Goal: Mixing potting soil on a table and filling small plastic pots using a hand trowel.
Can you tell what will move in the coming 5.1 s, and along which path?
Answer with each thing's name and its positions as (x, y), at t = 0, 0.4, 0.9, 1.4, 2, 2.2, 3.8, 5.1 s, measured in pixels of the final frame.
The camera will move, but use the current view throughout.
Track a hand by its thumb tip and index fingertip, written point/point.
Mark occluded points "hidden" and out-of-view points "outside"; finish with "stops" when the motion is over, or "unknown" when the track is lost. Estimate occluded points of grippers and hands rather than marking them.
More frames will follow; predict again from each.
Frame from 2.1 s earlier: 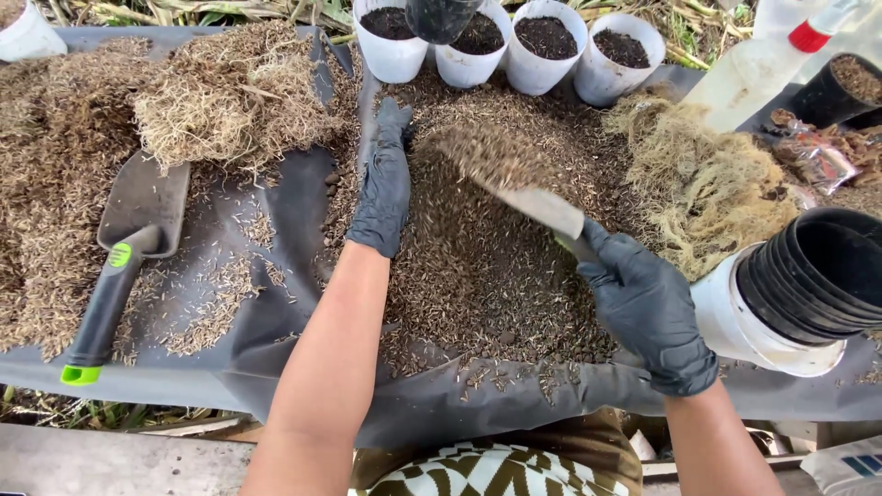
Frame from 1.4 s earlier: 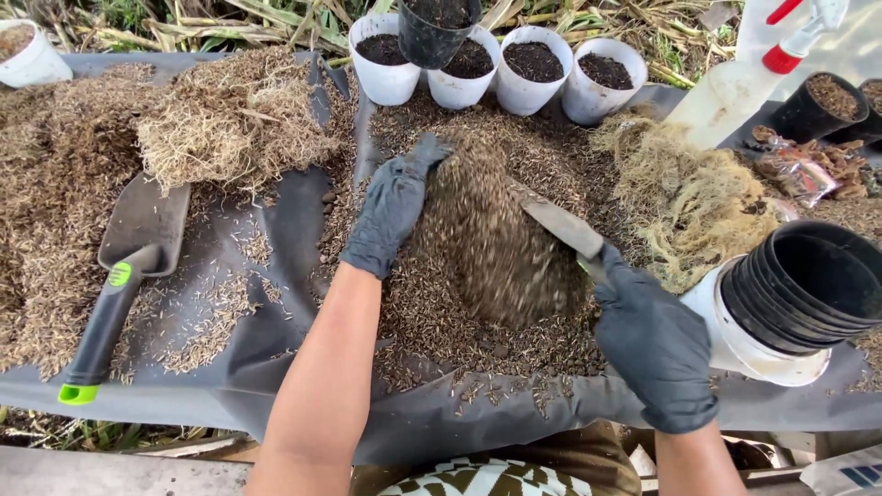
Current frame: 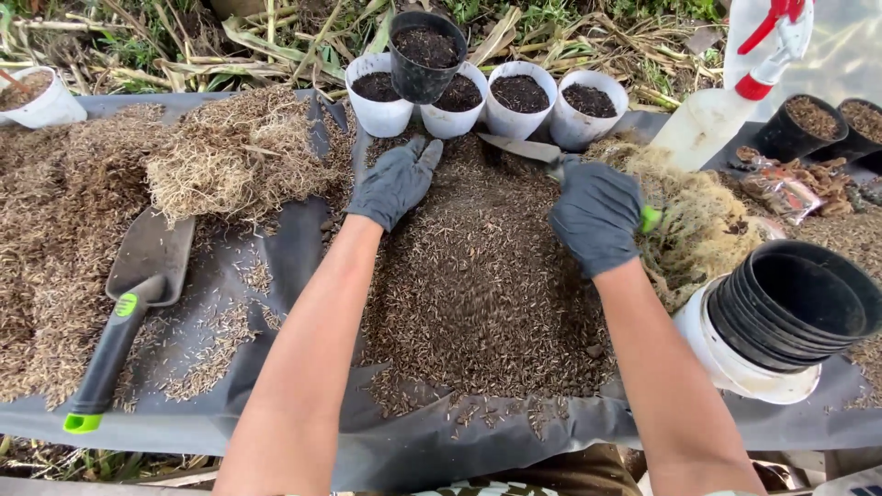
narrow hand trowel with grey and green handle: (554, 160) (554, 196) (609, 214) (567, 199) (588, 286) (566, 278) (597, 265) (606, 215)
left hand: (452, 162)/(437, 136) (427, 180)/(426, 154) (379, 231)/(382, 202) (455, 201)/(467, 157) (466, 382)/(396, 261) (451, 319)/(400, 251) (415, 157)/(424, 124) (409, 194)/(407, 160)
right hand: (559, 181)/(551, 179) (559, 215)/(553, 212) (618, 246)/(627, 227) (584, 238)/(580, 239) (621, 319)/(638, 351) (570, 327)/(574, 308) (609, 305)/(611, 280) (620, 249)/(627, 233)

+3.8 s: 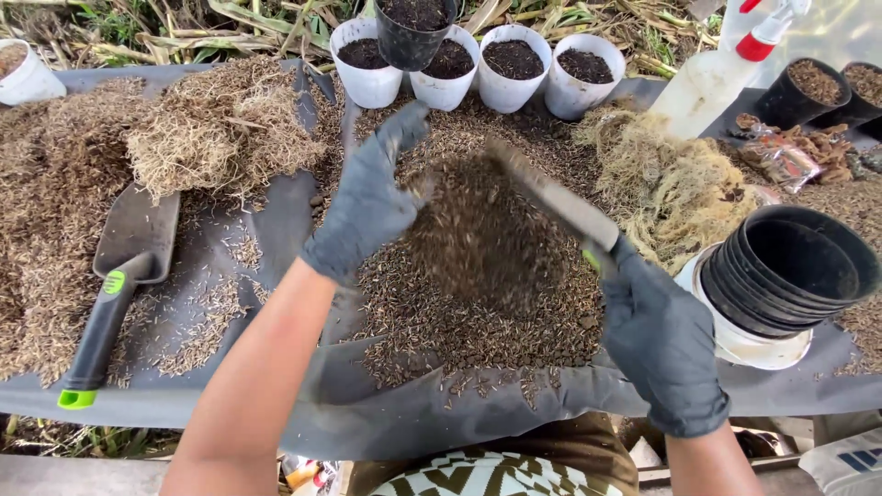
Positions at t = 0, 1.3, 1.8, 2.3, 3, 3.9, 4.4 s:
narrow hand trowel with grey and green handle: (590, 234) (599, 183) (577, 237) (544, 171) (607, 407) (580, 260) (574, 235)
left hand: (401, 124)/(411, 89) (401, 166)/(398, 130) (432, 193)/(419, 172) (445, 203)/(419, 157) (453, 359)/(393, 247) (430, 232)/(396, 146) (426, 177)/(395, 148)
right hand: (600, 274)/(604, 249) (612, 216)/(620, 200) (562, 260)/(566, 263) (562, 231)/(560, 206) (692, 455)/(654, 400) (615, 294)/(607, 250) (571, 277)/(593, 257)

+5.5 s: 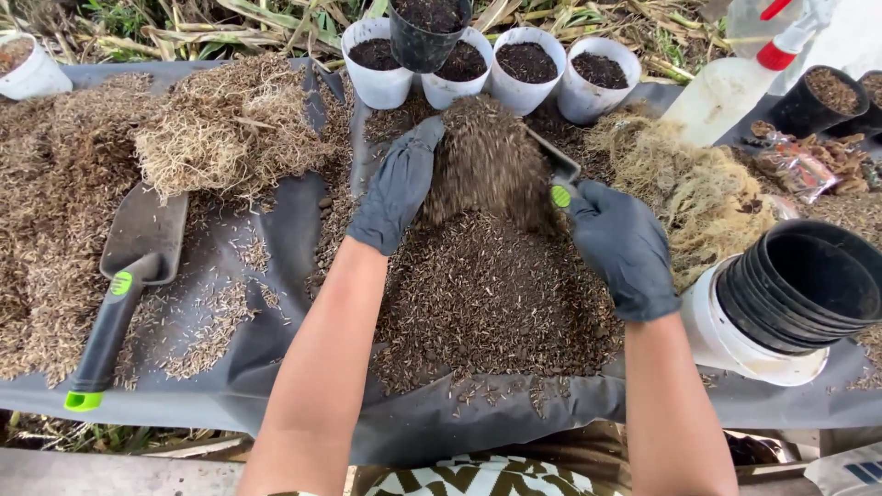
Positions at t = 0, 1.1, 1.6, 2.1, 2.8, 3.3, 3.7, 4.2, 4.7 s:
narrow hand trowel with grey and green handle: (562, 179) (603, 277) (565, 244) (570, 215) (583, 227) stops
left hand: (441, 169)/(432, 170) (425, 250)/(409, 193) (481, 218)/(434, 165) (489, 220)/(512, 186) (482, 219)/(490, 186) (480, 231)/(495, 226) (461, 199)/(472, 190) (436, 219)/(464, 198) (436, 217)/(461, 199)
right hand: (563, 204)/(566, 196) (629, 330)/(636, 274) (567, 285)/(583, 247) (537, 251)/(551, 211) (503, 230)/(493, 216) (516, 241)/(506, 222) (554, 275)/(542, 256) (713, 279)/outside outside/(879, 234)

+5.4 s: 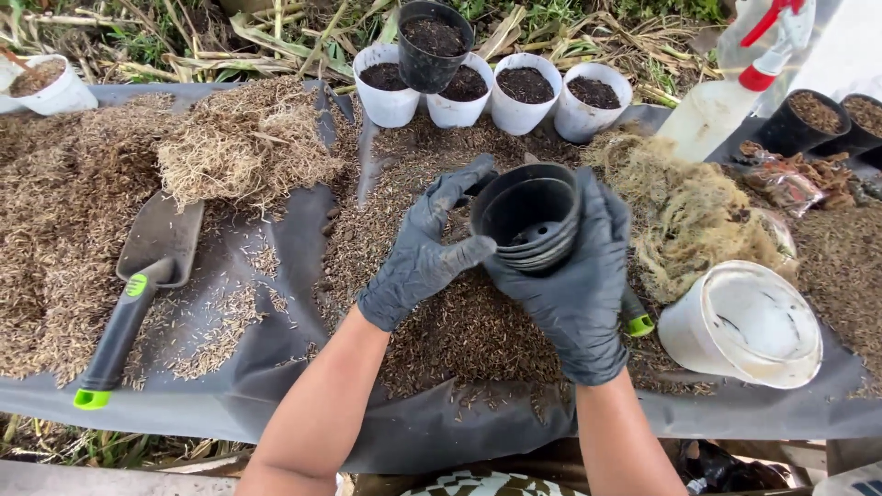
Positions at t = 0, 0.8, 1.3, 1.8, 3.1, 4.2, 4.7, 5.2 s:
narrow hand trowel with grey and green handle: (631, 309) (631, 309) (631, 309) (631, 309) hidden (607, 253) (582, 269) (553, 254)
stack of black plastic pots: (528, 220) (498, 239) (553, 230) (804, 271) (779, 293) stops
small black plastic pot: (525, 204) (482, 219) (429, 168) (367, 151) (397, 159) (432, 185) (437, 196) (428, 189)
left hand: (496, 240)/(487, 166) (497, 243)/(473, 164) (384, 162)/(376, 117) (314, 160)/(334, 119) (428, 192)/(374, 131) (475, 210)/(419, 149) (471, 219)/(425, 157) (462, 226)/(420, 153)
right hand: (490, 256)/(587, 174) (464, 258)/(531, 187) (508, 250)/(612, 187) (744, 236)/(847, 248) (517, 201)/(503, 187) (655, 314)/(661, 274) (601, 314)/(604, 286) (596, 318)/(589, 300)

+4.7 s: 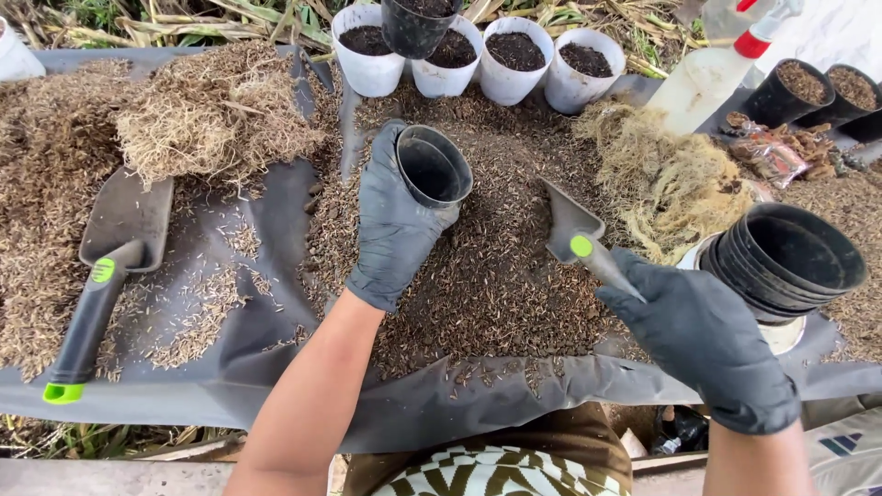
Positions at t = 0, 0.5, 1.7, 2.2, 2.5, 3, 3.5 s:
narrow hand trowel with grey and green handle: (582, 241) (549, 227) (563, 143) (625, 193) (658, 220) (564, 241) (597, 177)
left hand: (468, 191)/(419, 124) (459, 199)/(414, 119) (489, 197)/(438, 126) (481, 213)/(420, 127) (465, 172)/(391, 112) (467, 177)/(388, 109) (482, 190)/(418, 116)
right hand: (603, 287)/(603, 258) (592, 291)/(584, 273) (551, 155)/(623, 123) unknown

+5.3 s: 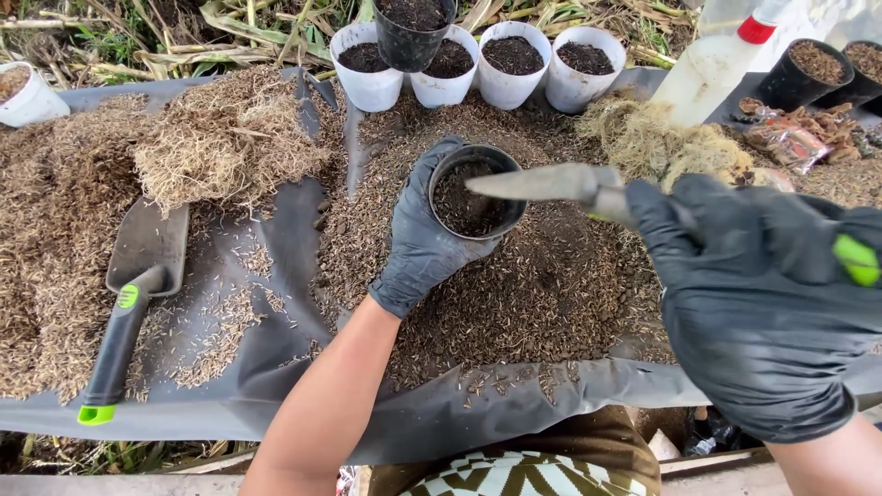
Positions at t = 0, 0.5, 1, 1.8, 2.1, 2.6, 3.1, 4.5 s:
narrow hand trowel with grey and green handle: (579, 187) (528, 208) (558, 190) (578, 185) (563, 169) (591, 165) (573, 223) (578, 225)
small black plastic pot: (475, 194) (479, 197) (479, 200) (482, 200) (479, 200) (479, 198) (446, 208) (450, 238)
left hand: (467, 207)/(471, 150) (502, 233)/(476, 154) (497, 232)/(491, 164) (508, 237)/(478, 155) (511, 233)/(479, 157) (505, 238)/(474, 158) (480, 245)/(399, 147) (507, 287)/(399, 170)
right hand: (684, 201)/(712, 196) (631, 220)/(653, 187) (760, 207)/(737, 198) (684, 194)/(625, 172) (774, 156)/(770, 126) (658, 161)/(689, 137) (574, 269)/(600, 235) (656, 142)/(664, 139)

